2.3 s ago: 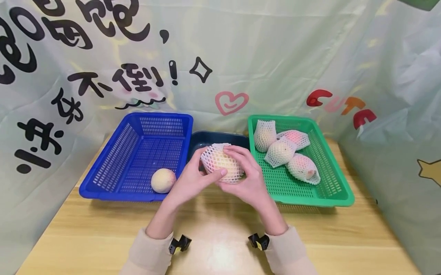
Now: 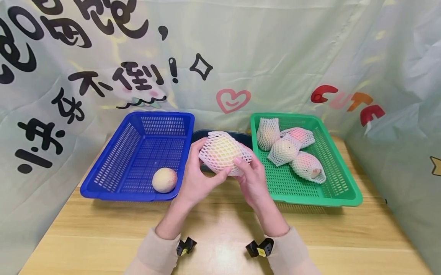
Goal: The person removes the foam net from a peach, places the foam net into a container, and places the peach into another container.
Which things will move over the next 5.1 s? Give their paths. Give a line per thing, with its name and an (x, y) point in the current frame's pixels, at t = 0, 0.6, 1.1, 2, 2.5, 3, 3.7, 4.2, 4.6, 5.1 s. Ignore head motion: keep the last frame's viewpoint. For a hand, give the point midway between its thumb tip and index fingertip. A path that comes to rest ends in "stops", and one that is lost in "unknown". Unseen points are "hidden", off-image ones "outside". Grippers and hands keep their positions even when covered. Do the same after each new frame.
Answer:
yellow peach: (222, 153) (218, 170) (218, 199) (229, 208) stops
white foam net: (225, 154) (219, 171) (218, 199) (228, 209) (229, 210) stops
left hand: (223, 154) (196, 146) (187, 168) (178, 194) (177, 195) (178, 195) (178, 193) (189, 179) (224, 187) (235, 208)
right hand: (240, 151) (231, 165) (227, 191) (240, 195) (238, 196) (278, 184) (289, 199) stops

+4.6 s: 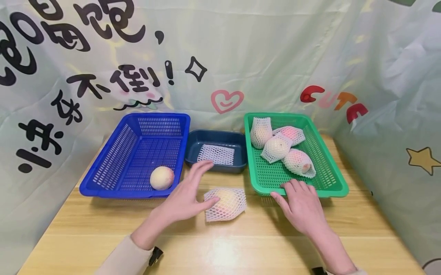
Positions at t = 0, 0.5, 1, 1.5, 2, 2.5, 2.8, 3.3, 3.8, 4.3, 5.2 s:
yellow peach: (225, 203) (225, 203) (226, 202) (223, 186) (221, 162) (223, 160) (224, 160) (230, 157) (240, 152) (233, 154) (220, 161)
white foam net: (225, 204) (227, 203) (228, 202) (226, 185) (223, 160) (225, 158) (225, 158) (229, 156) (237, 152) (232, 156) (220, 160)
left hand: (219, 182) (230, 203) (229, 204) (226, 188) (224, 164) (225, 164) (227, 165) (223, 156) (219, 162) (220, 161) (224, 165)
right hand: (282, 193) (281, 193) (281, 193) (280, 189) (278, 159) (241, 150) (233, 152) (241, 150) (250, 147) (244, 148) (232, 153)

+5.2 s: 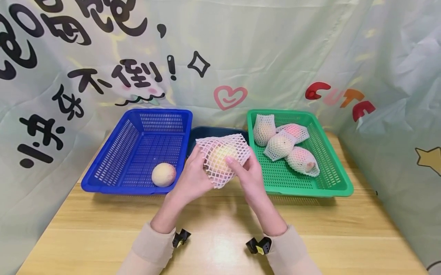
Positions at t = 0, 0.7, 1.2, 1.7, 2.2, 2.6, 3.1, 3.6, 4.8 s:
yellow peach: (223, 159) (215, 156) (198, 147) (163, 149) (138, 160) (137, 167) (139, 171) (139, 174) (140, 171)
white foam net: (223, 158) (232, 152) (237, 152) (225, 145) (220, 145) (218, 147) (213, 147) (221, 150) (223, 150)
left hand: (226, 163) (218, 158) (205, 147) (168, 153) (143, 161) (141, 168) (141, 173) (143, 176) (141, 161)
right hand: (235, 150) (244, 148) (250, 147) (240, 145) (233, 144) (235, 141) (224, 148) (215, 157) (238, 150)

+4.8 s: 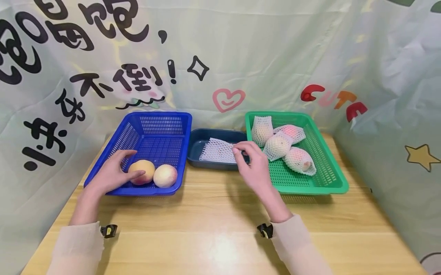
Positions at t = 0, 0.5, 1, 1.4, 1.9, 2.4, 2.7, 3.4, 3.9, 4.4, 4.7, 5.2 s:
pink peach wrapped in foam net: (299, 160) (299, 160) (299, 160) (299, 160) (294, 158) (295, 160) (295, 161) (296, 161) (296, 160) (281, 160) (266, 164) (232, 181)
left hand: (142, 162) (133, 159) (143, 180) (150, 190) (150, 192) (150, 192) stops
right hand: (237, 150) (269, 148) (295, 150) (302, 152) (298, 156) (295, 157) (294, 159) (297, 157) (299, 154) (286, 156) (269, 162) (234, 183)

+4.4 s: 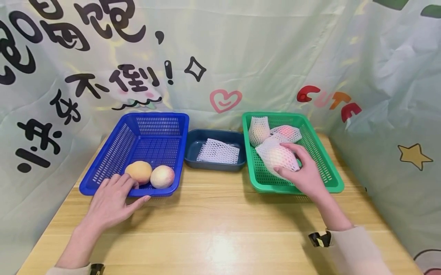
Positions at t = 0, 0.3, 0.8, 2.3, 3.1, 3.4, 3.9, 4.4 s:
pink peach wrapped in foam net: (278, 160) (264, 164) (230, 181) (214, 199) stops
right hand: (283, 156) (267, 162) (232, 183) (217, 196) (255, 182) (271, 183) (279, 190) (279, 190)

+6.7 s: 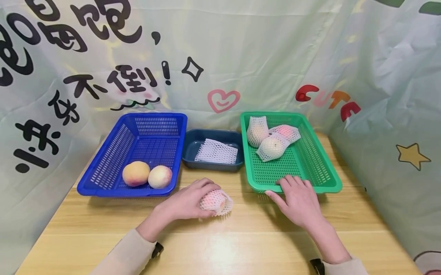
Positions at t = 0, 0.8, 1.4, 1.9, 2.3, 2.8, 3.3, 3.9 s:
pink peach wrapped in foam net: (216, 202) (216, 183) (220, 161) (220, 158) (225, 160) (229, 155) stops
left hand: (221, 203) (220, 184) (224, 164) (226, 162) (231, 163) (226, 158) (204, 147) (213, 155)
right hand: (277, 190) (274, 182) (252, 156) (224, 153) (227, 154) (235, 149) (238, 150) (240, 149)

